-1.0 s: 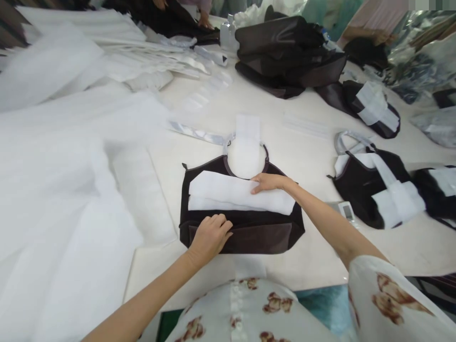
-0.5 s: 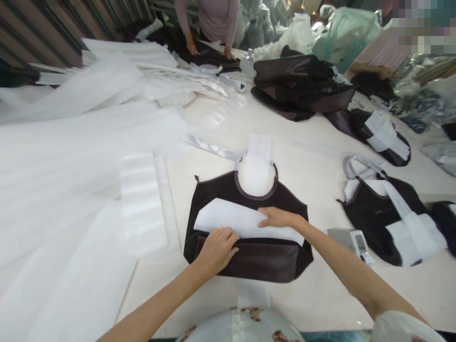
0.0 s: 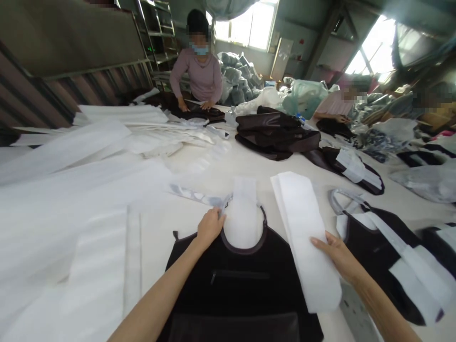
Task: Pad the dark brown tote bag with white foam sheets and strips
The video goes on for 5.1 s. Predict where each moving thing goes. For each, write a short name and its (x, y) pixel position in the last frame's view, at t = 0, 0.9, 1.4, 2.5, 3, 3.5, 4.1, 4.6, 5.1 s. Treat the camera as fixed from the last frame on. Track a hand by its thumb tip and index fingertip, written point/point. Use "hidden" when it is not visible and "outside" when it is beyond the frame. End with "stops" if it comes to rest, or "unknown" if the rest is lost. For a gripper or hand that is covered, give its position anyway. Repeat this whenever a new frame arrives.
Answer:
dark brown tote bag: (241, 285) (243, 298) (251, 317) (238, 296) (238, 296) (239, 302) (236, 300) (238, 310) (241, 316)
tapered white foam sheet: (306, 237) (295, 220) (304, 229) (304, 229) (304, 229) (304, 229) (304, 229) (304, 223) (249, 202)
long white foam strip: (244, 209) (244, 209) (256, 207) outside (251, 223) stops
left hand: (222, 216)/(220, 215) (239, 204)/(240, 198) (240, 310)/(249, 312) (239, 306)/(252, 285) (236, 312)/(250, 289) outside (226, 273)/(234, 258) (222, 275)/(234, 269) (222, 282)/(232, 276)
right hand: (311, 238)/(307, 232) (302, 232)/(295, 229) (240, 234)/(242, 224) outside outside (264, 262)/(258, 250) (266, 278)/(257, 268) (303, 231)/(316, 222) (280, 225)/(279, 221)

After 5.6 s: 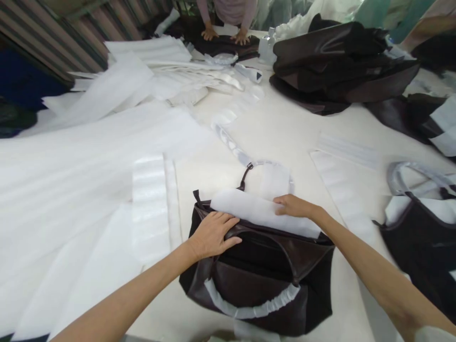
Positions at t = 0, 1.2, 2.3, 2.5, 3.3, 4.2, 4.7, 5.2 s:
dark brown tote bag: (258, 266) (248, 265) (245, 262) (245, 265) (254, 273) (246, 266) stops
tapered white foam sheet: (264, 212) (256, 216) (253, 211) stops
tapered white foam sheet: (346, 198) (346, 198) (341, 193) (359, 191) (257, 219) (253, 215) (255, 214) (253, 219)
right hand: (278, 211)/(279, 212) (299, 232)/(300, 231) (340, 204)/(351, 201) (356, 202)/(360, 197) (267, 219)/(264, 217) (297, 225)/(297, 221) (299, 224)/(298, 221) (305, 237)/(298, 233)

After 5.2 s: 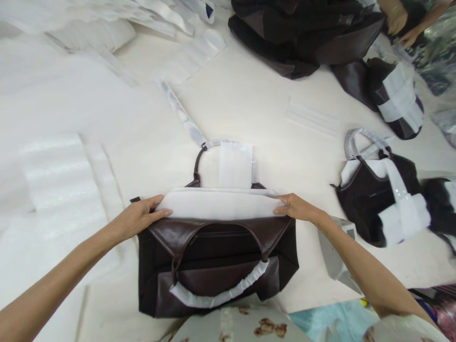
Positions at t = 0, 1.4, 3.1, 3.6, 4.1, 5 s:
dark brown tote bag: (217, 255) (221, 263) (221, 220) (180, 207) stops
tapered white foam sheet: (221, 205) (220, 208) (222, 191) hidden hidden hidden
long white foam strip: (236, 165) (236, 165) (229, 180) (231, 174) (225, 169) (236, 233)
left hand: (174, 210)/(168, 210) (192, 219)/(197, 209) (217, 202)/(225, 192) unknown
right hand: (275, 212)/(268, 208) (238, 216)/(234, 200) (233, 177)/(240, 161) (232, 178)/(232, 175) (228, 162)/(224, 162) (250, 249)/(236, 234)

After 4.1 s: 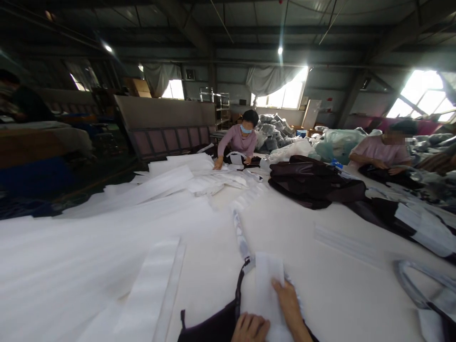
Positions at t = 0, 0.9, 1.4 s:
long white foam strip: (269, 285) outside outside
right hand: (273, 277)/(268, 277) outside outside

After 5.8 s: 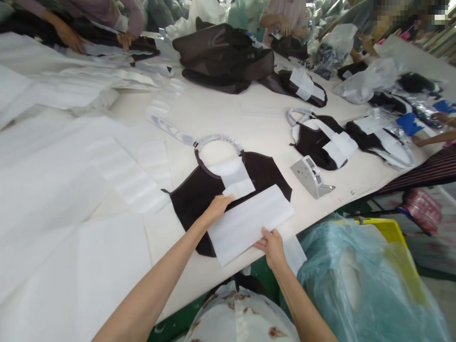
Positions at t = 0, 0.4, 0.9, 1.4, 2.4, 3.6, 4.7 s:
long white foam strip: (237, 180) (243, 190) (240, 192) (240, 192) (240, 192) (247, 204) (236, 198)
rectangular white foam sheet: (251, 224) (247, 217) (247, 214) (251, 217) (253, 216) (245, 216) (245, 216)
left hand: (233, 194)/(234, 202) (236, 222)/(245, 204) (237, 222)/(246, 206) (235, 222)/(244, 208) (252, 233)/(251, 216) (247, 241)/(251, 225) (248, 213)/(248, 198)
right hand: (260, 227)/(264, 228) (256, 223)/(259, 225) (264, 220)/(262, 214) (258, 219)/(250, 217) (294, 240)/(281, 243) (252, 197)/(251, 202) (255, 191)/(252, 184)

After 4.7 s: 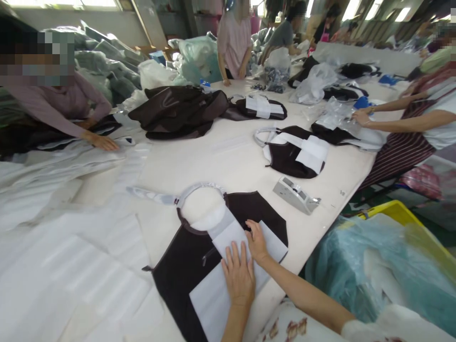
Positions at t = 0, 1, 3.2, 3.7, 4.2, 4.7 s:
long white foam strip: (234, 242) (224, 248) (245, 247) (243, 249) (234, 251) (229, 250)
piece of clear tape: hidden (313, 189) (221, 233) stops
right hand: (248, 231)/(243, 223) (305, 195)/(307, 199) (235, 228)/(234, 230) (206, 204)/(212, 200) (297, 183)/(301, 186) (306, 197)/(309, 200)

